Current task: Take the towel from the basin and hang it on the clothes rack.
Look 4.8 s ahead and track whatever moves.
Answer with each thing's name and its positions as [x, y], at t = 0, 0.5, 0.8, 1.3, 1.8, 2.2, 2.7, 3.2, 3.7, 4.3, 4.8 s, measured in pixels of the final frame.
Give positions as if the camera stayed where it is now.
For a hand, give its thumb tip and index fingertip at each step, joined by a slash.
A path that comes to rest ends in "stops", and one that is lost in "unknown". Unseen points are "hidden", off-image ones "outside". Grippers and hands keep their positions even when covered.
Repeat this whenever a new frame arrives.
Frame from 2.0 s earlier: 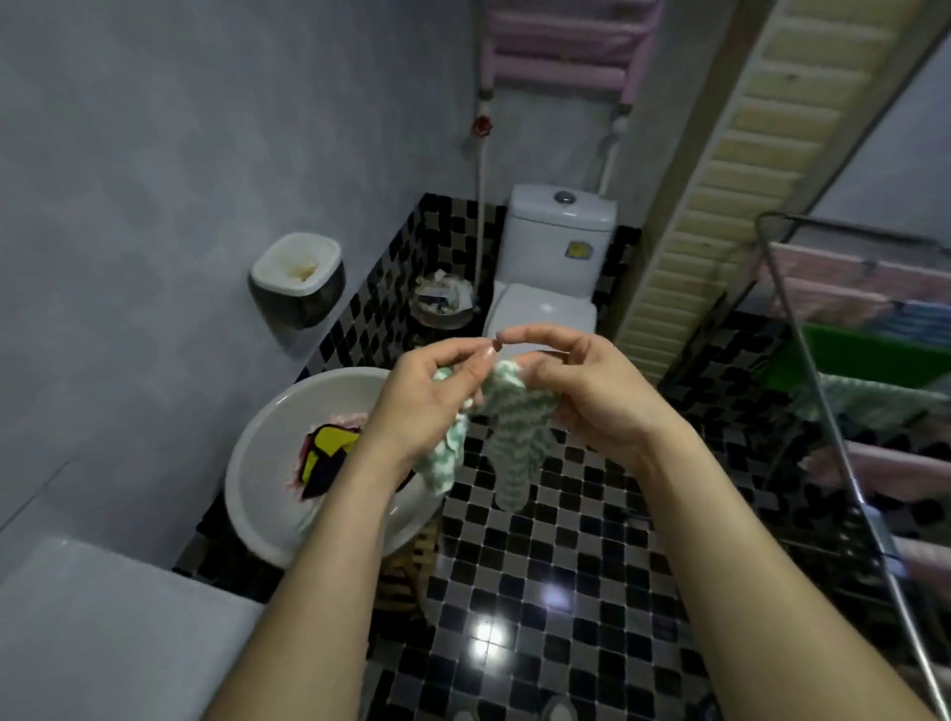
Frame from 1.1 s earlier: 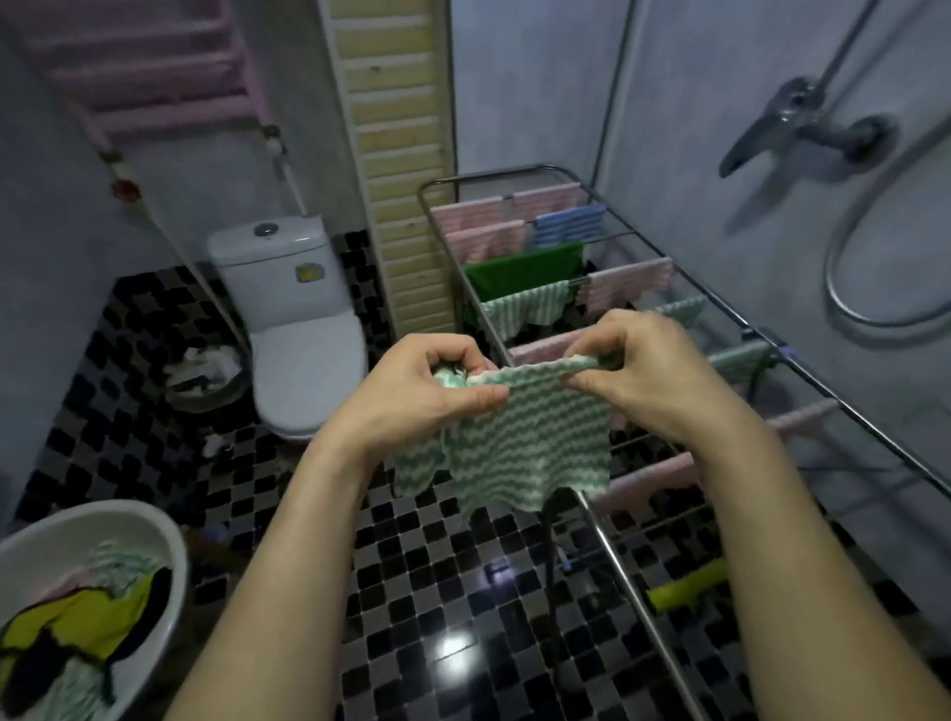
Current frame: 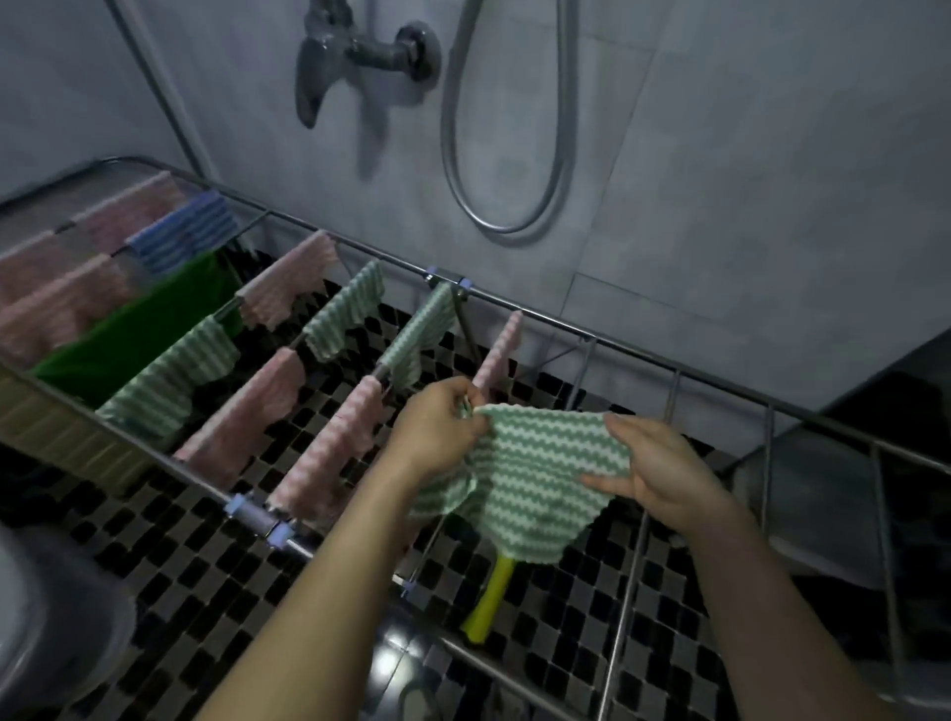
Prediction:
green and white striped cloth: [541, 479] [584, 400] [587, 393] [567, 399] [565, 391] [580, 384] [580, 389] [579, 389] [575, 397] stops
green and white striped cloth: [440, 494] hidden hidden hidden hidden hidden hidden hidden [536, 404] [571, 430] [651, 484]
left hand: [487, 416]/[482, 415] [549, 331]/[550, 334] [555, 329]/[550, 327] [568, 362]/[561, 357] [583, 337]/[562, 346] [557, 328]/[547, 312] [577, 400]/[557, 402] [573, 406]/[558, 404] [538, 346]/[544, 350] [526, 420]/[534, 366] [592, 453]/[589, 451]
right hand: [600, 413]/[578, 427] [647, 361]/[624, 376] [646, 362]/[626, 379] [599, 366]/[603, 342] [606, 364]/[604, 366] [623, 338]/[615, 347] [593, 336]/[594, 347] [592, 335]/[594, 351] [599, 330]/[577, 351] [613, 377]/[576, 376] [620, 414]/[620, 427]

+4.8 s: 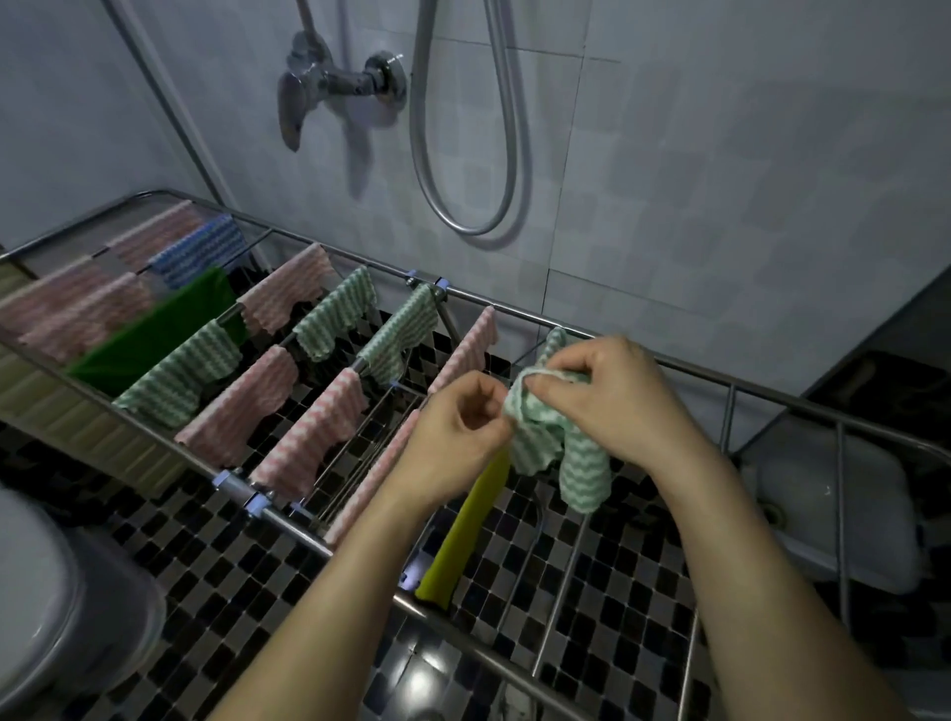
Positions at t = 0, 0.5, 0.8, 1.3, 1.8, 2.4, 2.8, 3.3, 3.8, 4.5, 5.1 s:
green and white striped cloth: [560, 440] [498, 719] outside [587, 586] [601, 582] [596, 608] [599, 603] [590, 609] [585, 631] [570, 641] [570, 641]
left hand: [513, 416]/[509, 413] [486, 547]/[501, 519] [511, 532]/[528, 555] [536, 504]/[545, 489] [572, 652]/[560, 629] [554, 652]/[546, 636] [543, 632]/[549, 622] [510, 646]/[517, 654] [556, 645]/[540, 640] [544, 644]/[538, 641] outside/[173, 719]
right hand: [524, 374]/[530, 388] [584, 503]/[581, 527] [653, 589]/[620, 608] [643, 540]/[641, 565] [581, 516]/[594, 505] [583, 506]/[588, 500] [597, 471]/[595, 474] [588, 480]/[590, 483] [561, 511]/[561, 505] [550, 496]/[548, 502] [196, 628]/[183, 635]

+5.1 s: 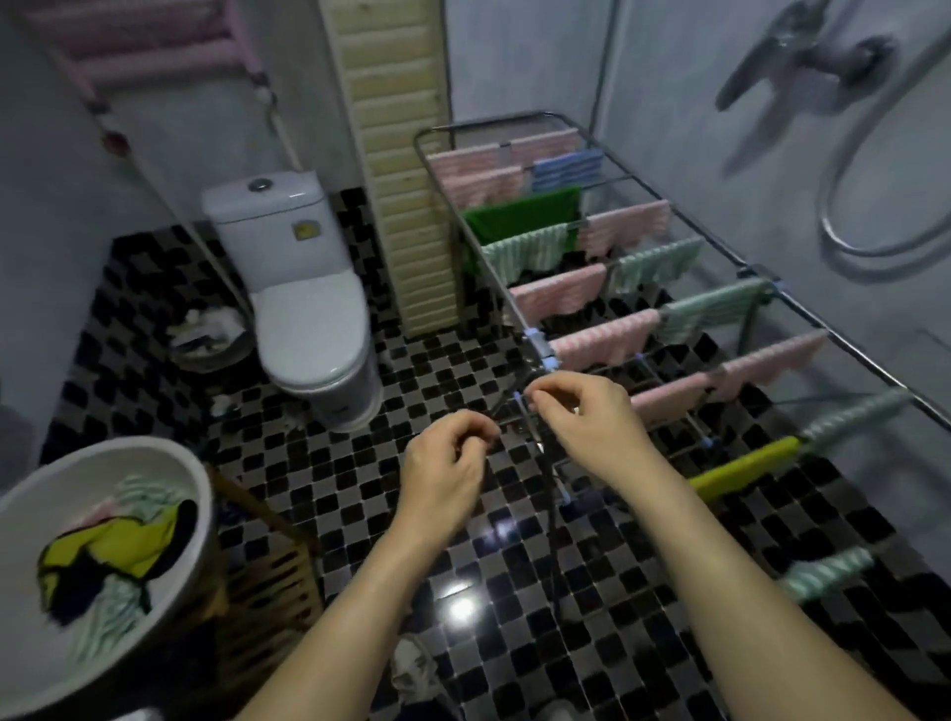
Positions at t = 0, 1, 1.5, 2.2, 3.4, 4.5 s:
green and white striped cloth: [110, 617] [110, 617] [106, 600] [63, 525] [375, 392] [484, 377]
green and white striped cloth: [149, 498] [149, 498] [134, 497] [45, 480] hidden hidden
left hand: [477, 435]/[506, 430] [125, 595]/[133, 574] [76, 604]/[84, 588] [25, 482]/[6, 465] [324, 350]/[315, 394] [501, 289]/[514, 271]
right hand: [536, 392]/[523, 392] [146, 511]/[126, 497] [147, 519]/[140, 526] [26, 460]/[17, 471] [376, 354]/[395, 367] [478, 317]/[467, 292]

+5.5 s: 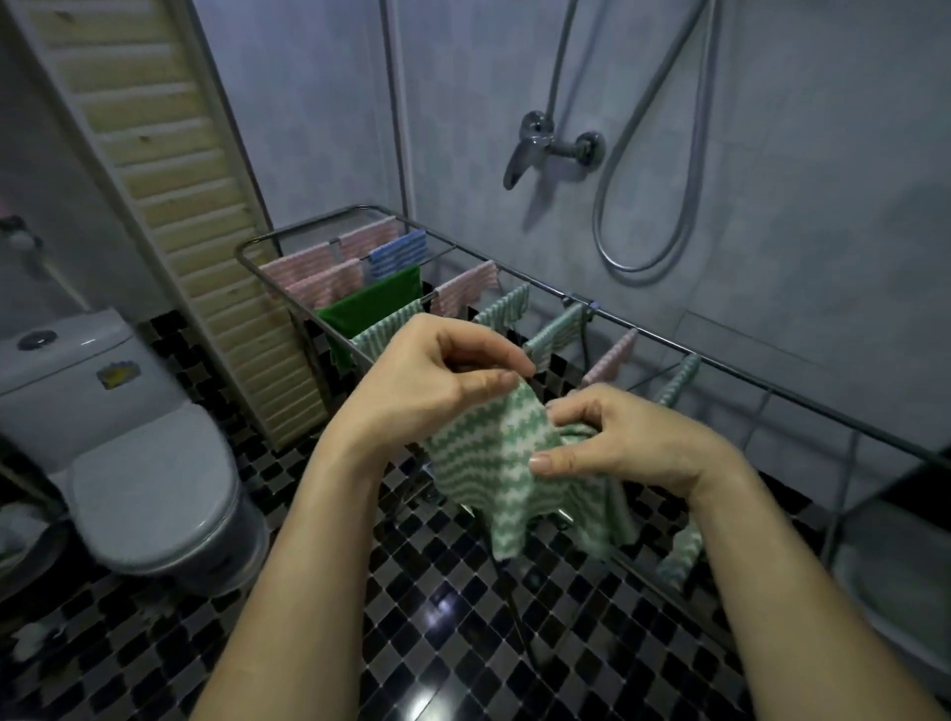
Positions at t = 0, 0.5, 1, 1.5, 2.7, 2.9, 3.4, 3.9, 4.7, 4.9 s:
green and white striped cloth: [490, 461] [637, 431] [786, 407] [758, 442] [759, 420] [759, 420] [811, 396] stops
green and white striped cloth: [597, 505] [721, 496] [899, 488] [846, 506] [800, 468] [799, 469] [831, 437] [857, 418] [852, 514] [832, 496]
left hand: [521, 377]/[534, 369] [623, 390]/[622, 366] [720, 360]/[717, 355] [704, 396]/[724, 394] [748, 449]/[756, 421] [748, 448]/[756, 417] [825, 418]/[827, 419] [827, 384]/[820, 374] [810, 463]/[841, 463] [796, 437]/[828, 437]
right hand: [519, 463]/[509, 454] [694, 407]/[716, 410] [868, 396]/[867, 399] [814, 425]/[824, 452] [763, 403]/[760, 422] [765, 403]/[762, 424] [831, 408]/[825, 380] [907, 419]/[906, 416] [901, 507]/[891, 507] [909, 496]/[910, 494]

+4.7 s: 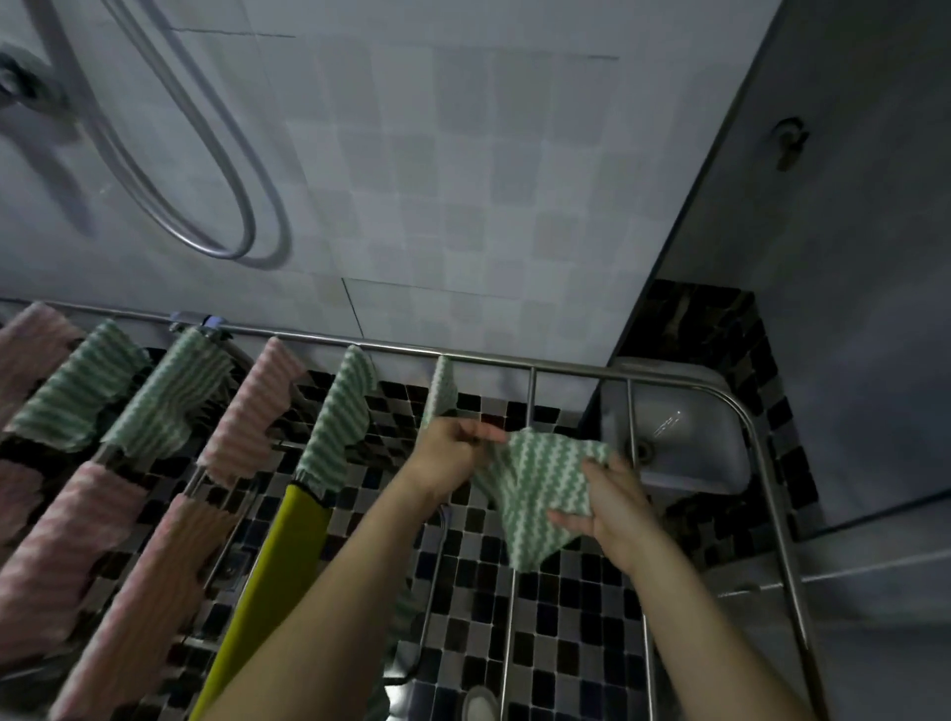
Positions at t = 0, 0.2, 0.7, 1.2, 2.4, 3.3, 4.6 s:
green and white striped cloth: [401, 612] [401, 612] [401, 612] [401, 612] [391, 587] outside outside
green and white striped cloth: [538, 491] [522, 469] [529, 424] [525, 413] [506, 453] stops
left hand: [483, 453]/[507, 444] [467, 421]/[496, 405] [525, 466]/[520, 421] [529, 478]/[532, 434] [389, 607]/[387, 532] outside unknown
right hand: [577, 457]/[576, 449] [582, 437]/[591, 421] [540, 405]/[533, 414] [532, 382]/[534, 385] [409, 466]/[403, 455] outside outside

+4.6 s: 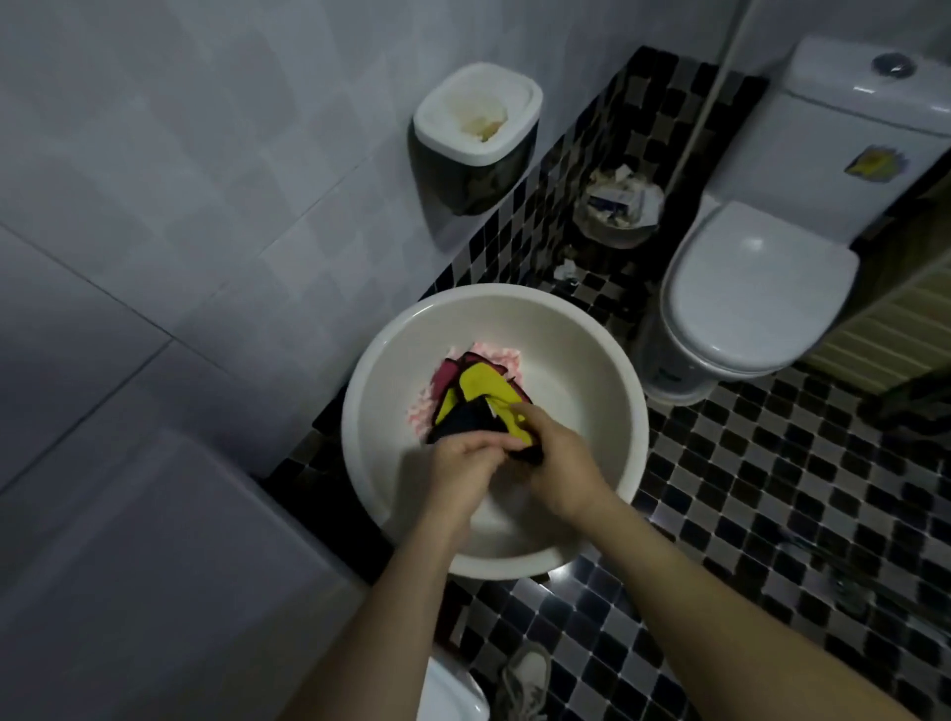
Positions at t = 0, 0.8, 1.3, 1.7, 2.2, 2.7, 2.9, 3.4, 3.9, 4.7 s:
yellow towel with black trim: [484, 407] [593, 415] hidden hidden hidden hidden hidden hidden hidden hidden
pink and white striped cloth: [483, 358] [482, 420] [551, 426] [607, 476] [918, 444] hidden hidden hidden hidden hidden
left hand: [497, 461]/[527, 444] [473, 429]/[481, 426] [711, 243]/[718, 227] outside unknown
right hand: [516, 462]/[511, 408] [599, 361]/[597, 387] [823, 138]/[729, 233] unknown

